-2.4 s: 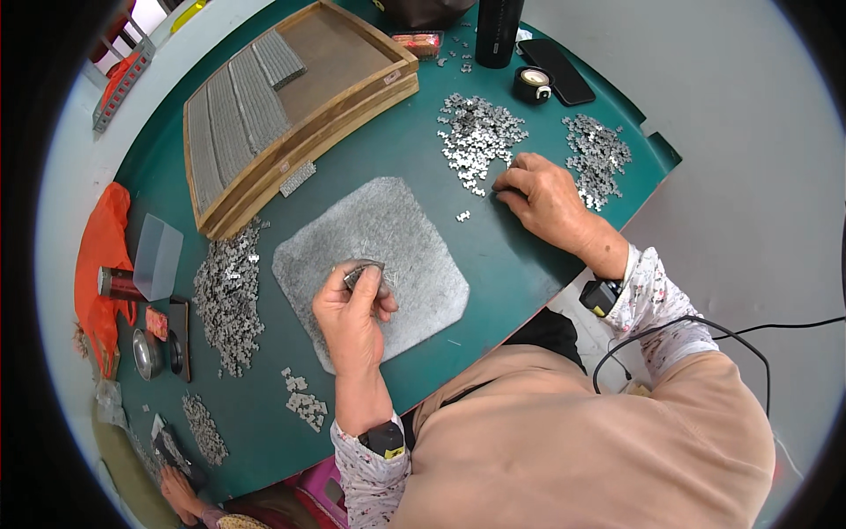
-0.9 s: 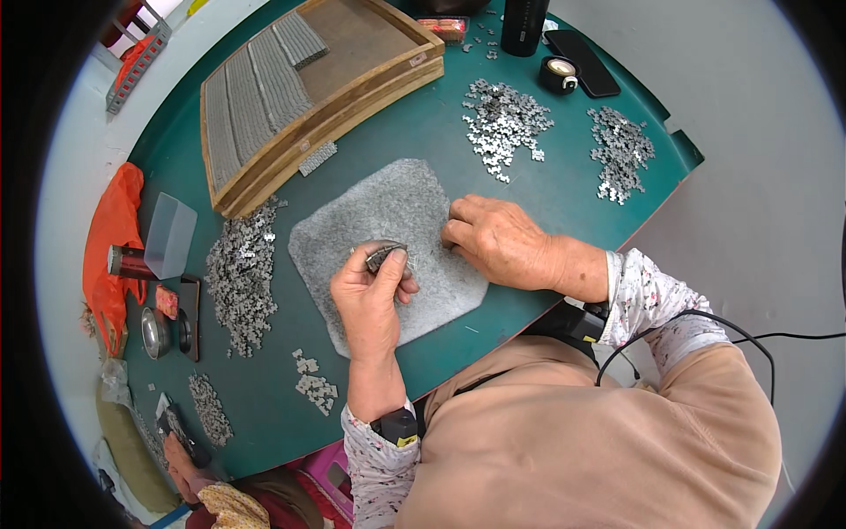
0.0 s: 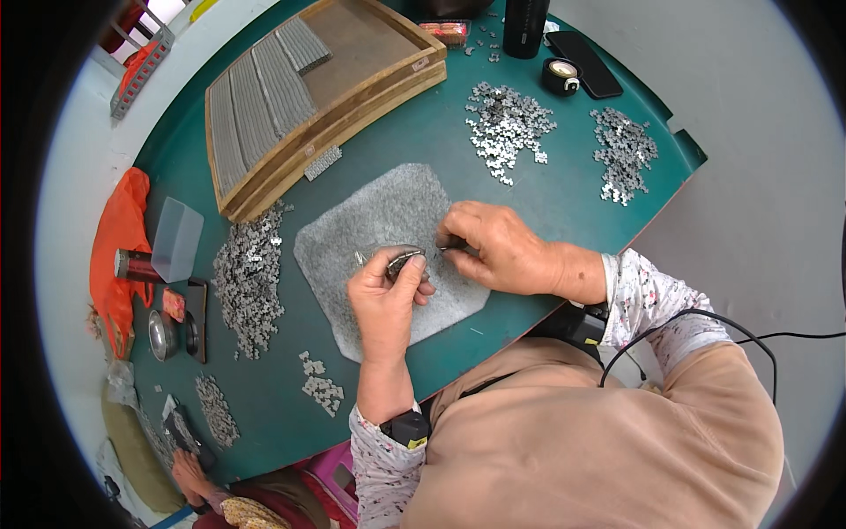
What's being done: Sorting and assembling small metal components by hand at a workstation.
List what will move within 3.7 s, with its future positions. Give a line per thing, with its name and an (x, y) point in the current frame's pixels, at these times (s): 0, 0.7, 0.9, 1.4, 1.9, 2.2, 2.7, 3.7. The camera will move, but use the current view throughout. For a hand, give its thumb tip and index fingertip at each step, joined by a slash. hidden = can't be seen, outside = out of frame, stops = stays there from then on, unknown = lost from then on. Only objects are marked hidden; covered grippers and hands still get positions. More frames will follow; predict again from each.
metal link watch band: (403, 259) (394, 262) (385, 257) (366, 274) (377, 274) (381, 272) (368, 275) (383, 274)
left hand: (420, 258)/(421, 253) (410, 258)/(415, 255) (394, 254)/(399, 250) (376, 271)/(380, 264) (386, 268)/(390, 261) (390, 268)/(392, 261) (378, 269)/(382, 264) (393, 269)/(397, 259)
right hand: (456, 258)/(452, 243) (494, 196)/(490, 185) (509, 184)/(512, 177) (511, 189)/(515, 179) (408, 264)/(403, 251) (413, 260)/(408, 248) (426, 210)/(417, 202) (398, 254)/(400, 249)

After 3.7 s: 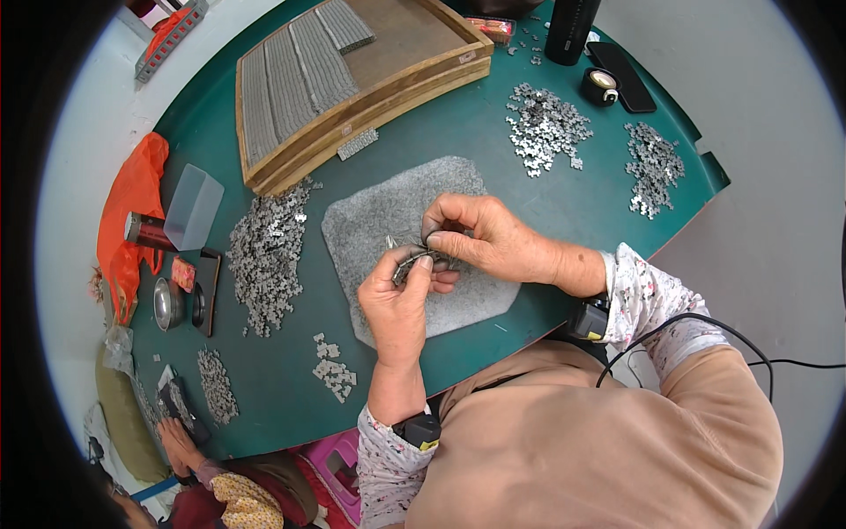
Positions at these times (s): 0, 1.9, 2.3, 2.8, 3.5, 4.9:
metal link watch band: (414, 262) (424, 263) (427, 263) (428, 260) (470, 257) (414, 239)
left hand: (424, 257)/(429, 248) (434, 258)/(439, 251) (438, 261)/(443, 254) (439, 263)/(444, 261) (461, 251)/(468, 253) (417, 235)/(423, 238)
right hand: (432, 243)/(433, 239) (443, 248)/(432, 240) (447, 250)/(436, 238) (443, 258)/(438, 243) (482, 275)/(476, 240) (585, 186)/(576, 176)

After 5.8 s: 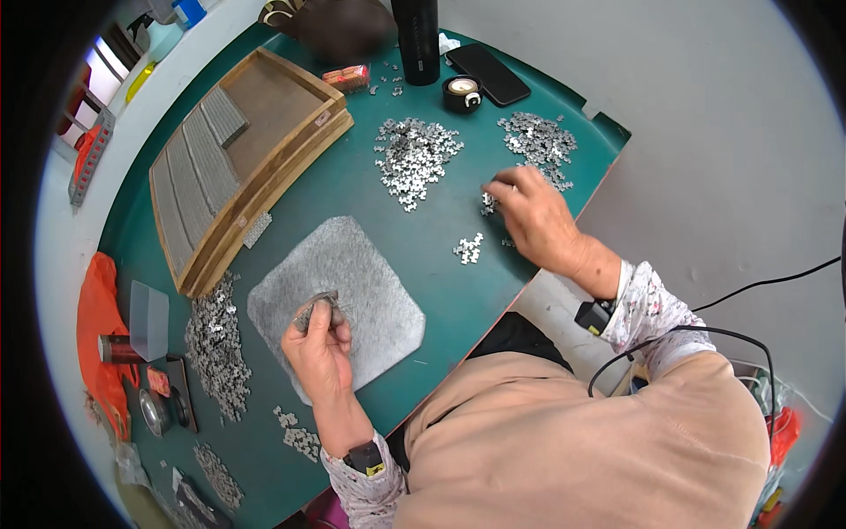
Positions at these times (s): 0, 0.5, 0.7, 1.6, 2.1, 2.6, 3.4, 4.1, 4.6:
metal link watch band: (316, 308) (312, 305) (313, 304) (296, 317) (310, 325) (314, 323) (294, 324) (310, 327) (311, 327)
small batch of silver links: (469, 247) (454, 236) (453, 237) (445, 247) stops
left hand: (320, 299)/(327, 298) (316, 299)/(323, 296) (317, 299)/(325, 294) (309, 309)/(314, 307) (321, 317)/(323, 313) (329, 317)/(329, 310) (301, 321)/(305, 315) (319, 320)/(321, 311) (321, 318)/(324, 311)
right hand: (509, 215)/(491, 195) (473, 247)/(462, 238) (459, 254)/(460, 244) (375, 269)/(368, 262) (374, 291)/(367, 277) (348, 306)/(336, 296) (349, 294)/(343, 289) (331, 299)/(322, 290) (323, 302)/(325, 297)

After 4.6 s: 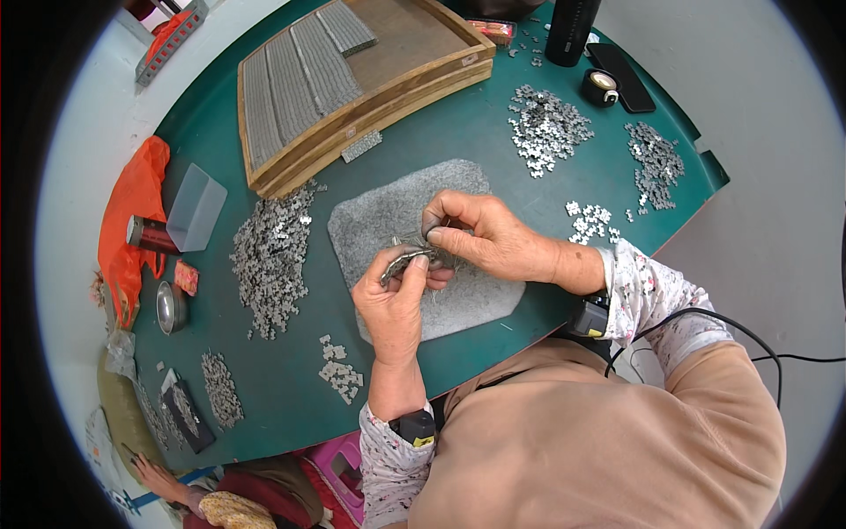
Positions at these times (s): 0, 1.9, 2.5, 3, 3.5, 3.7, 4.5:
metal link watch band: (407, 261) (391, 260) (397, 260) (414, 257) (413, 258) (414, 261) (374, 254)
left hand: (420, 255)/(425, 248) (401, 253)/(403, 249) (412, 251)/(414, 252) (431, 255)/(430, 249) (427, 254)/(431, 250) (426, 256)/(430, 251) (374, 248)/(380, 245)
right hand: (432, 238)/(432, 234) (576, 245)/(577, 233) (490, 230)/(483, 216) (466, 250)/(463, 235) (447, 250)/(446, 236) (448, 251)/(445, 239) (449, 244)/(444, 237)

